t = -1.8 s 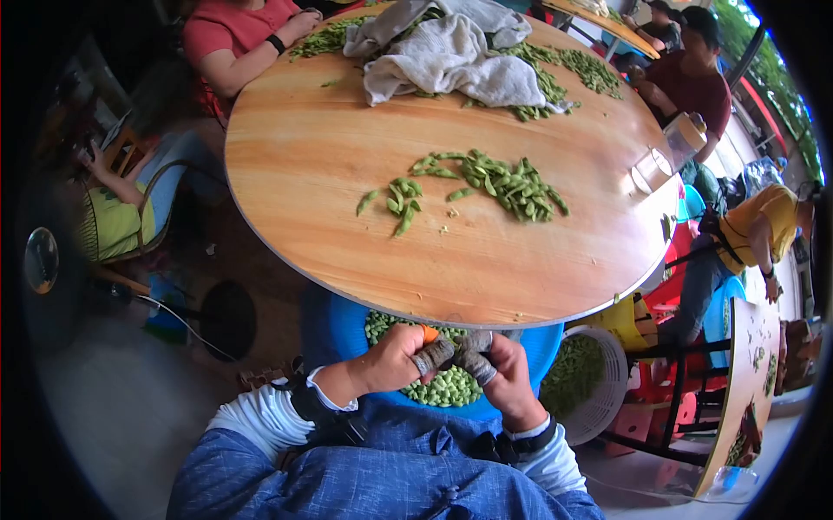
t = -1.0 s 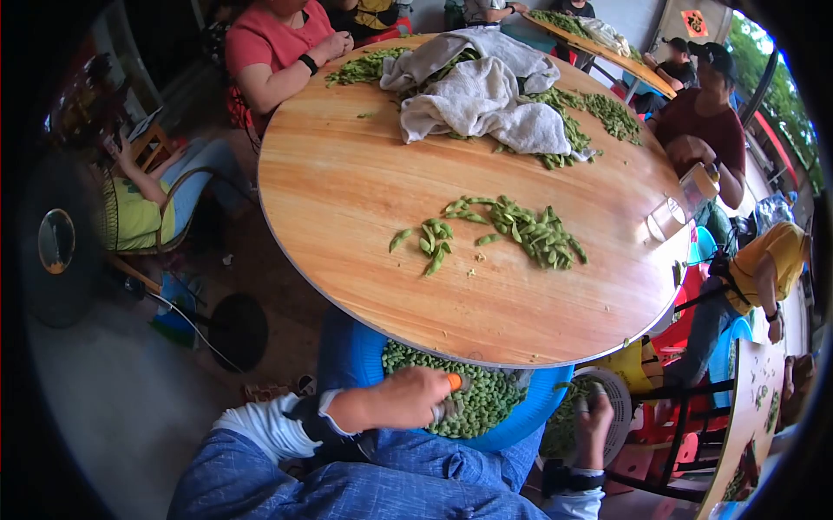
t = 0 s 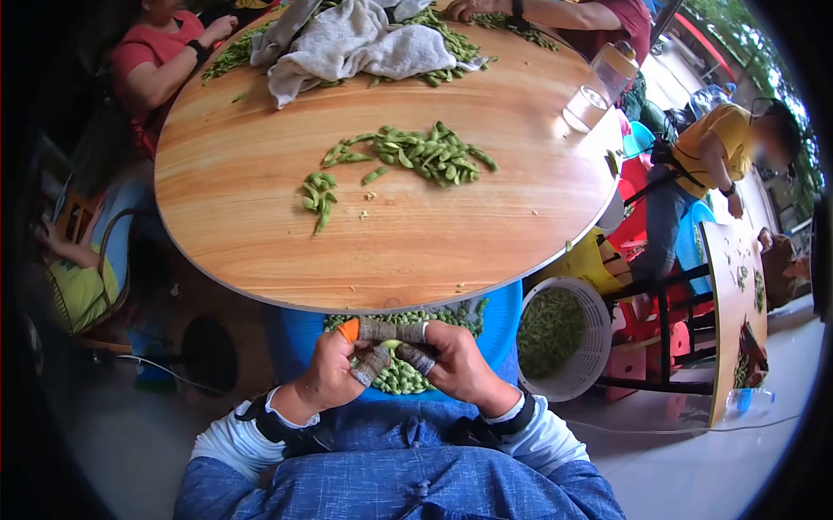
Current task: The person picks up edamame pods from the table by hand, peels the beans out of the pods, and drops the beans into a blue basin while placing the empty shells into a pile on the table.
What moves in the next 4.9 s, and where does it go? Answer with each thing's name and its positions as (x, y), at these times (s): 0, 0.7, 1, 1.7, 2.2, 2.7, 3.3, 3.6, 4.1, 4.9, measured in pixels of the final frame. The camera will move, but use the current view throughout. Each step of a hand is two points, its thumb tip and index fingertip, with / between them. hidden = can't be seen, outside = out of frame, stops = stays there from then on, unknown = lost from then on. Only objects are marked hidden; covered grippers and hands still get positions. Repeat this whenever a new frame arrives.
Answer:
green edamame pod: (392, 346) (353, 245) (357, 249) (379, 304) (366, 273) (407, 325) (405, 322) (406, 324) (402, 325) (390, 337)
left hand: (389, 347)/(394, 334) (357, 270)/(355, 266) (356, 267)/(352, 259) (377, 316)/(374, 322) (358, 296)/(359, 294) (383, 348)/(371, 335) (373, 353)/(386, 329) (371, 354)/(387, 336) (381, 356)/(382, 342) (382, 351)/(389, 343)
right hand: (403, 354)/(397, 340) (482, 292)/(469, 273) (461, 287)/(450, 268) (570, 320)/(567, 309) (402, 253)/(399, 236) (421, 341)/(406, 322) (414, 342)/(404, 326) (415, 344)/(406, 328) (410, 340)/(403, 329) (408, 359)/(401, 346)

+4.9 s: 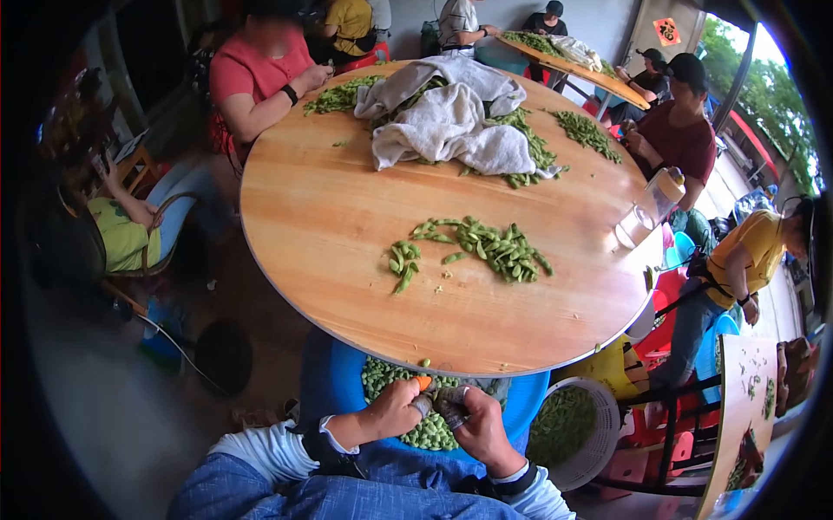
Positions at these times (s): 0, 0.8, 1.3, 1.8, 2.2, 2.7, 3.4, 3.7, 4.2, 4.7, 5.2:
small pile of edamame pods: (495, 248) (495, 248) (431, 252) (430, 245) stops
green edamame pod: hidden hidden hidden hidden hidden (466, 285) (469, 344) stops
left hand: (425, 402)/(432, 397) (405, 288)/(407, 254) (390, 266)/(391, 241) (418, 197)/(417, 188) (421, 198)/(424, 195) (459, 297)/(458, 273) (452, 360)/(444, 348) (429, 368)/(433, 353) (430, 363)/(425, 360) (454, 356)/(453, 360) (453, 346)/(446, 346)
right hand: (447, 413)/(445, 401) (597, 319)/(600, 303) (478, 269)/(462, 244) (517, 334)/(514, 321) (525, 369)/(524, 356) (494, 312)/(482, 292) (491, 353)/(482, 338) (488, 355)/(478, 347) (483, 352)/(477, 345) (485, 354)/(468, 342) (476, 356)/(465, 346)

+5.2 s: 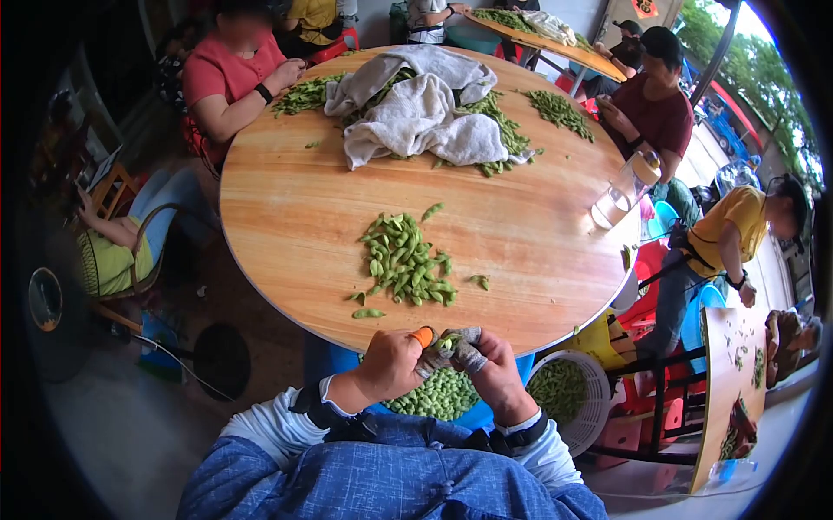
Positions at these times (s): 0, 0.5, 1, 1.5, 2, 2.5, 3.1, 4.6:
green edamame pod: (446, 343) (428, 350) (432, 350) (432, 355) (443, 356) (437, 362) (443, 350) hidden
green edamame pod: (368, 313) (368, 313) (368, 313) (368, 313) (368, 313) (368, 313) (368, 313) (428, 342)
left hand: (436, 343)/(429, 343) (429, 328)/(432, 351) (433, 344)/(433, 360) (424, 361)/(436, 361) (431, 365)/(438, 354) (427, 354)/(436, 354) (432, 364)/(445, 351) (419, 334)/(415, 348)
right hand: (457, 351)/(447, 341) (448, 364)/(439, 353) (448, 368)/(442, 353) (442, 365)/(438, 358) (450, 358)/(443, 350) (446, 370)/(439, 353) (453, 354)/(446, 346) (447, 350)/(436, 343)

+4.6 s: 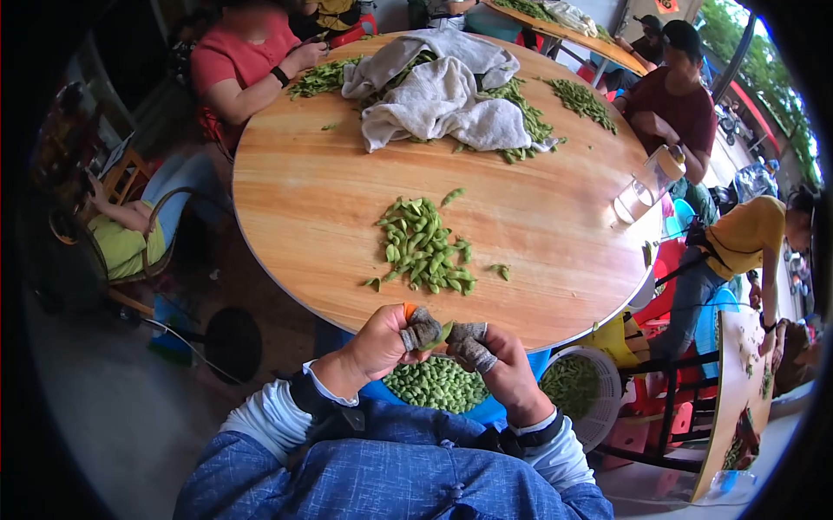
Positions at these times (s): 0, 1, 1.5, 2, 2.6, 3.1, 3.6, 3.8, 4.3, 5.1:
green edamame pod: (444, 333) (459, 336) (459, 335) (456, 351) (548, 380) hidden hidden hidden hidden hidden
green edamame pod: hidden hidden hidden hidden hidden (473, 267) (483, 331) (482, 319) stops
left hand: (435, 325)/(431, 338) (453, 335)/(448, 345) (427, 360)/(444, 334) (445, 357)/(446, 353) (450, 323)/(456, 309) (478, 283)/(471, 288) (471, 341)/(470, 346) (469, 332)/(466, 345) (476, 337)/(471, 347) (474, 340)/(470, 339)
right hand: (465, 343)/(453, 334) (470, 343)/(462, 342) (466, 340)/(459, 333) (464, 365)/(463, 357) (565, 378)/(564, 367) (525, 343)/(523, 329) (501, 331)/(494, 317) (500, 330)/(492, 323) (495, 340)/(486, 335) (488, 335)/(482, 328)

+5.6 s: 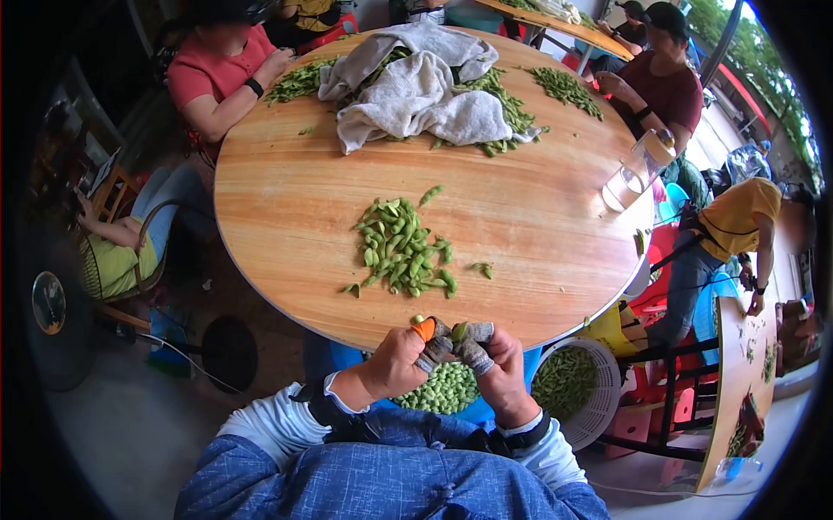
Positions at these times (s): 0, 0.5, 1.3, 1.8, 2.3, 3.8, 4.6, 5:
green edamame pod: (458, 333) (433, 352) hidden hidden hidden hidden hidden hidden
green edamame pod: (449, 281) (449, 281) (449, 281) (450, 290) (467, 323) (454, 337) (452, 342) (437, 346)
left hand: (449, 350)/(453, 339) (430, 372)/(428, 349) (435, 364)/(425, 350) (447, 287)/(444, 282) (452, 319)/(458, 300) (439, 352)/(439, 335) (449, 347)/(447, 349) (428, 348)/(441, 339)
right hand: (464, 349)/(457, 335) (442, 369)/(437, 358) (616, 349)/(619, 339) (562, 351)/(564, 339) (488, 327)/(477, 311) (468, 338)/(458, 328) (459, 348)/(454, 338) (457, 360)/(450, 343)

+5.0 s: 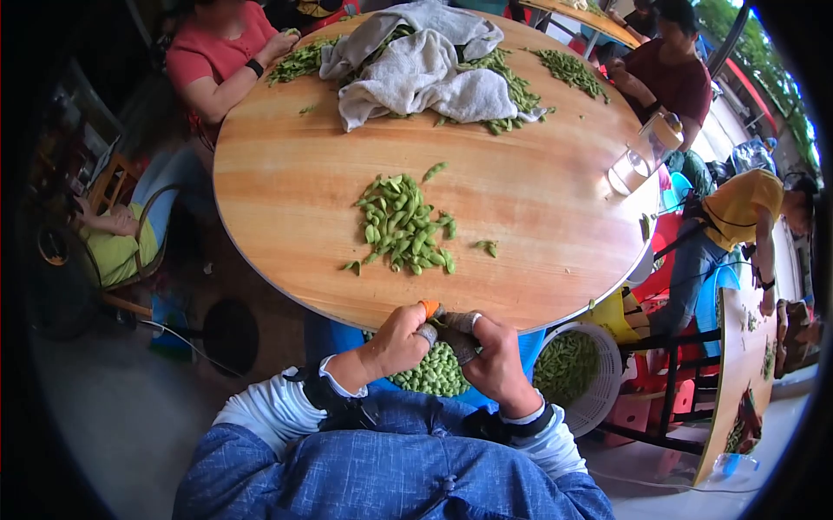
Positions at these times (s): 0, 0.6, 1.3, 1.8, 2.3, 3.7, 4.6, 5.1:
green edamame pod: (487, 247) (487, 247) (482, 262) (471, 297) (476, 308) (476, 311) (471, 310) (466, 309)
left hand: (430, 327)/(444, 318) (454, 299)/(458, 292) (460, 258)/(454, 269) (474, 315)/(468, 312) (463, 312)/(466, 316) (474, 328)/(464, 335) (445, 337)/(456, 321) (435, 343)/(452, 316)
right hand: (460, 340)/(453, 322) (588, 339)/(589, 326) (501, 272)/(500, 259) (493, 308)/(485, 285) (488, 313)/(483, 291) (492, 328)/(479, 320) (479, 325)/(475, 313) (475, 326)/(466, 313)

